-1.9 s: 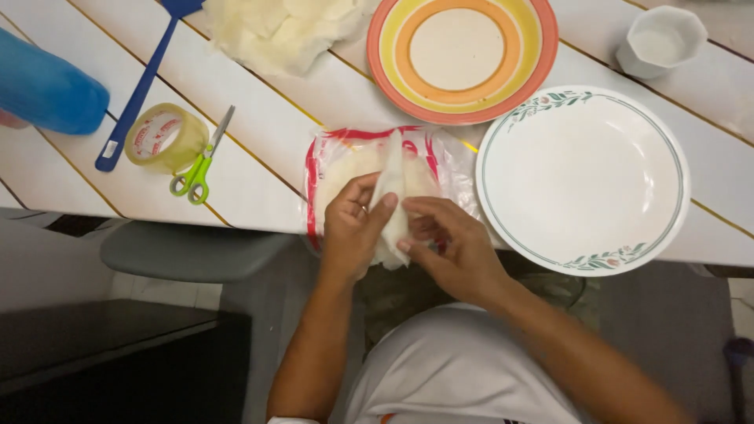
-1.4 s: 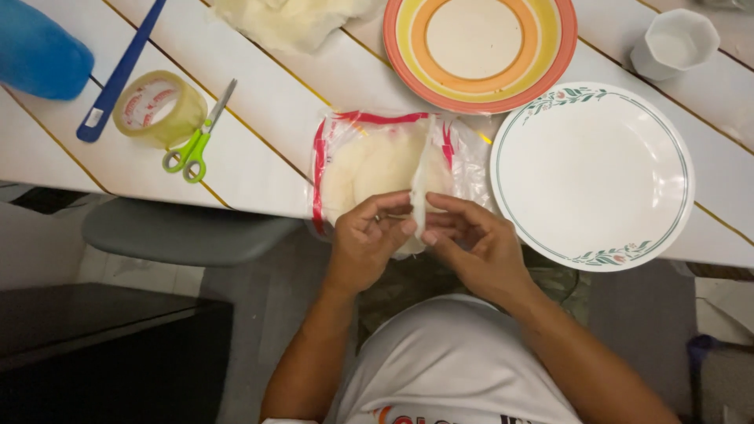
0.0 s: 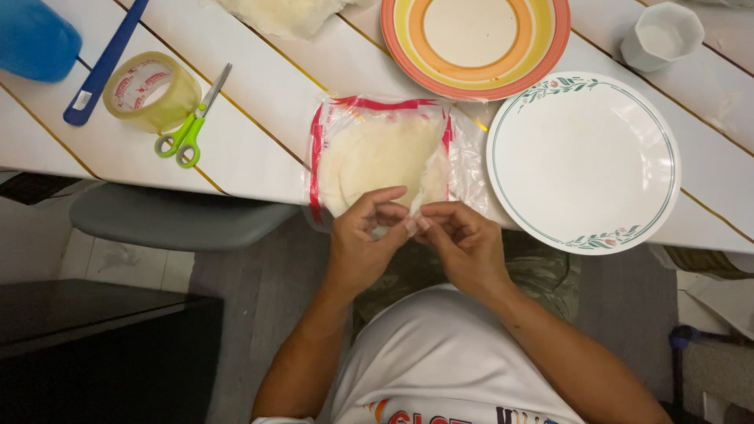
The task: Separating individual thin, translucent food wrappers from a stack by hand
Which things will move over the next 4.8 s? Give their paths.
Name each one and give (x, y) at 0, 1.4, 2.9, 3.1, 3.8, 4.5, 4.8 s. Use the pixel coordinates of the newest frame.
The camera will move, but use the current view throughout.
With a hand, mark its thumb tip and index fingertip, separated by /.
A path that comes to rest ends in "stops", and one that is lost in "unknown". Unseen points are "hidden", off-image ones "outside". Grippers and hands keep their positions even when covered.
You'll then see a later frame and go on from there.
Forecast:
thin translucent wrappers stuck together: (426, 186) (434, 193) (434, 190) (434, 193) stops
left hand: (417, 224)/(403, 187) (420, 211)/(417, 206) (419, 205)/(420, 199) (421, 203)/(423, 196) (432, 206)/(438, 199) (434, 210)/(435, 201) (426, 209)/(429, 203)
right hand: (420, 223)/(419, 209) (438, 214)/(435, 207) (433, 216)/(429, 213) (432, 218)/(431, 216) (439, 206)/(440, 199) (445, 209)/(440, 209) (446, 210)/(441, 210)

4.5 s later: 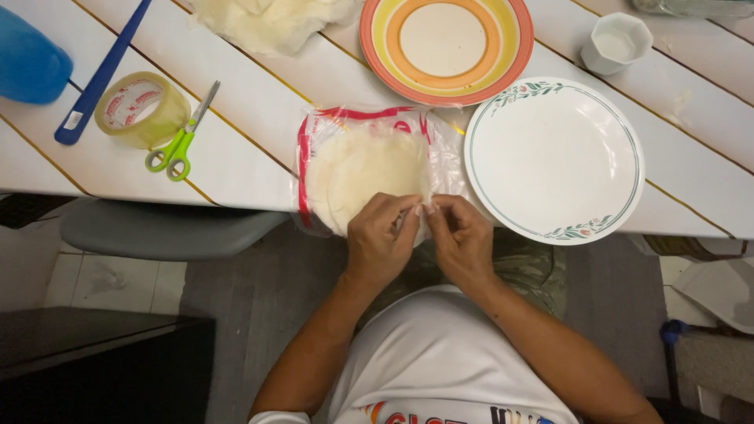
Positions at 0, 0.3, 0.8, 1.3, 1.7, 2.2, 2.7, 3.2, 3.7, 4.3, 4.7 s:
thin translucent wrappers stuck together: (424, 191) (422, 193) (418, 195) (418, 197) (420, 196) (416, 198) (414, 214) (414, 219) (391, 212) (405, 191) (406, 194)
left hand: (417, 206)/(419, 198) (410, 206)/(413, 201) (414, 208)/(410, 200) (406, 203)/(408, 204) (406, 204)/(407, 207) (398, 202)/(402, 206) (393, 207)/(398, 202) (402, 190)/(396, 202) (375, 190)/(374, 188) (384, 190)/(386, 192) (384, 194)/(386, 197)
right hand: (429, 206)/(424, 206) (430, 207)/(425, 207) (415, 210)/(415, 211) (424, 207)/(420, 211) (425, 206)/(421, 209) (431, 203)/(425, 208) (421, 207)/(424, 206) (434, 197)/(427, 194) (417, 194)/(417, 200) (419, 189)/(417, 195) (428, 190)/(423, 198)

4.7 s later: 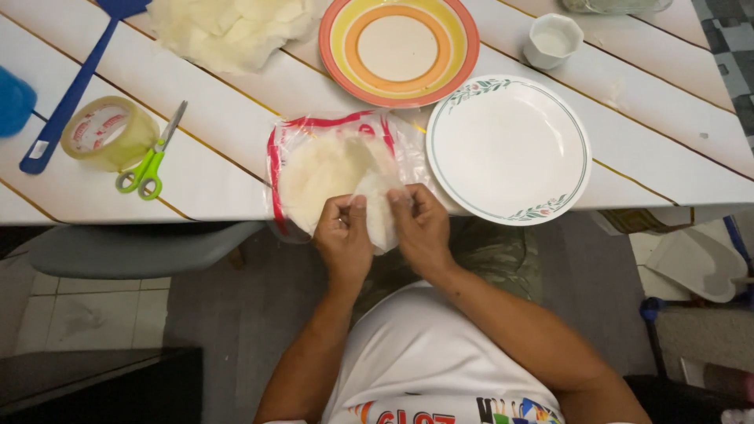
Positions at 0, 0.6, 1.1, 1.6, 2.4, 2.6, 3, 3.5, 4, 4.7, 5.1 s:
thin translucent wrappers stuck together: (377, 197) (382, 202) (380, 207) (375, 213) (379, 215) (379, 215) (377, 217) (375, 216) (372, 212) (367, 200) (369, 200)
left hand: (355, 198)/(358, 201) (368, 207)/(368, 212) (366, 204)/(366, 210) (365, 198)/(365, 200) (367, 204)/(367, 209) (362, 204)/(363, 213) (362, 204)/(364, 215) (355, 203)/(358, 215) (365, 220)/(362, 229) (354, 207)/(356, 217) (360, 223)/(357, 233)
right hand: (397, 191)/(394, 199) (393, 193)/(388, 196) (392, 199)/(387, 203) (379, 210)/(379, 216) (387, 203)/(385, 206) (388, 203)/(389, 210) (391, 207)/(390, 212) (394, 206)/(390, 211) (383, 213)/(388, 219) (372, 225)/(378, 221) (383, 220)/(388, 222)

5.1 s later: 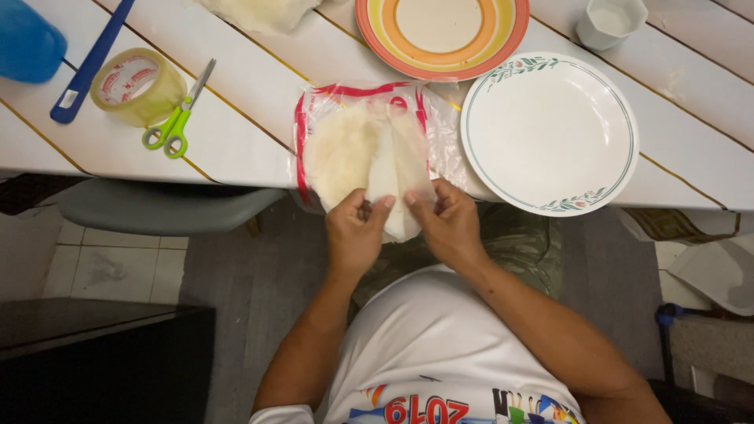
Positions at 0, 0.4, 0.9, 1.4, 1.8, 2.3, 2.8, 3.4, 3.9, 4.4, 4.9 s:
thin translucent wrappers stuck together: (397, 174) (395, 178) (394, 177) (395, 180) (392, 180) (387, 183) (391, 181) (388, 181) (381, 189) (376, 198) (385, 205)
left hand: (385, 198)/(382, 208) (374, 196)/(370, 206) (364, 190)/(368, 197) (383, 205)/(376, 203) (374, 202)/(369, 200) (362, 202)/(358, 200) (384, 210)/(367, 192) (369, 207)/(351, 189) (359, 212)/(341, 191) (350, 218)/(336, 195) (373, 185)/(370, 181)
right hand: (411, 196)/(416, 199) (411, 194)/(415, 195) (416, 194)/(419, 188) (399, 205)/(410, 198) (393, 204)/(407, 198) (397, 202)/(410, 199) (397, 200)/(409, 195) (387, 213)/(403, 207) (384, 216)/(398, 207) (380, 228)/(395, 213) (386, 230)/(394, 210)

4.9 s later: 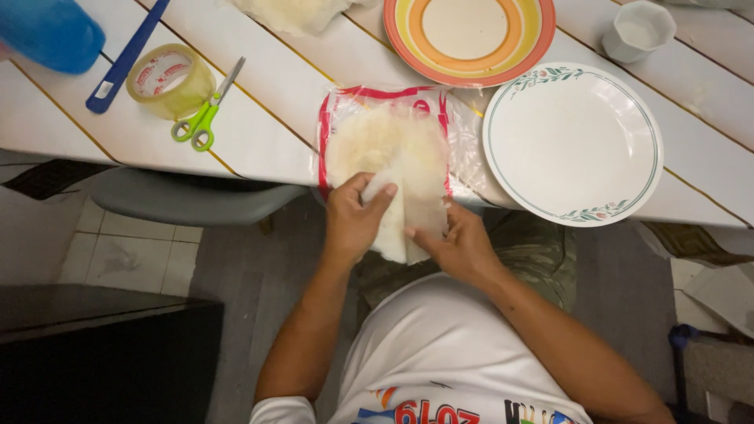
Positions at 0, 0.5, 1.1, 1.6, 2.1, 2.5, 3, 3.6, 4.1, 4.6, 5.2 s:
thin translucent wrappers stuck together: (404, 206) (403, 215) (407, 216) (406, 219) (403, 216) (404, 212) (410, 223) (411, 225) (407, 224) (404, 228) (406, 237)
left hand: (393, 186)/(391, 182) (379, 182)/(384, 198) (366, 187)/(371, 204) (360, 190)/(368, 205) (382, 189)/(384, 208) (371, 192)/(376, 204) (382, 182)/(385, 190) (372, 188)/(376, 202) (373, 193)/(378, 205) (382, 201)/(382, 211) (385, 196)/(388, 202)
right hand: (404, 231)/(412, 212) (424, 188)/(422, 194) (440, 188)/(435, 193) (445, 186)/(440, 191) (421, 190)/(425, 186) (428, 182)/(428, 188) (436, 189)/(437, 191) (443, 185)/(442, 192) (442, 187)/(437, 193) (423, 197)/(424, 199) (421, 206)/(425, 206)

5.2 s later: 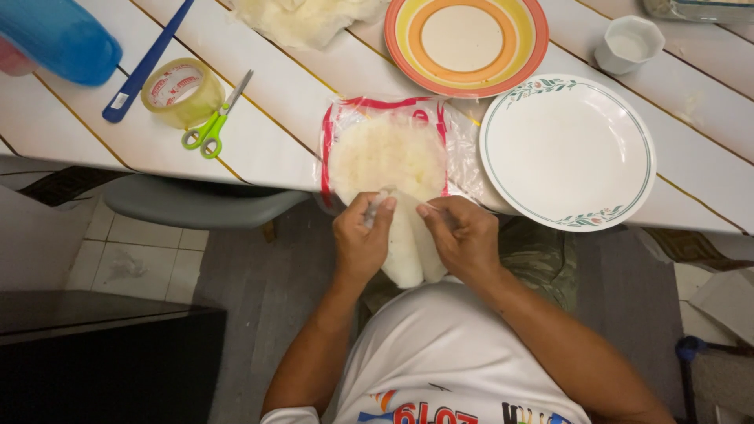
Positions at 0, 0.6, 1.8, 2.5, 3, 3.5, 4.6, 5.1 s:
thin translucent wrappers stuck together: (406, 238) (410, 241) (399, 243) (399, 235) (394, 231) (389, 227) (383, 221) (383, 220)
left hand: (387, 199)/(390, 204) (389, 201)/(390, 210) (395, 214)/(391, 221) (397, 207)/(389, 216) (369, 198)/(365, 207) (352, 194)/(349, 199) (328, 186)/(327, 196) (320, 187)/(320, 201)
right hand: (421, 208)/(425, 209) (427, 203)/(428, 206) (425, 205)/(423, 211) (409, 219)/(420, 206) (415, 212)/(425, 214) (422, 206)/(433, 210) (433, 204)/(444, 212) (437, 205)/(447, 212)

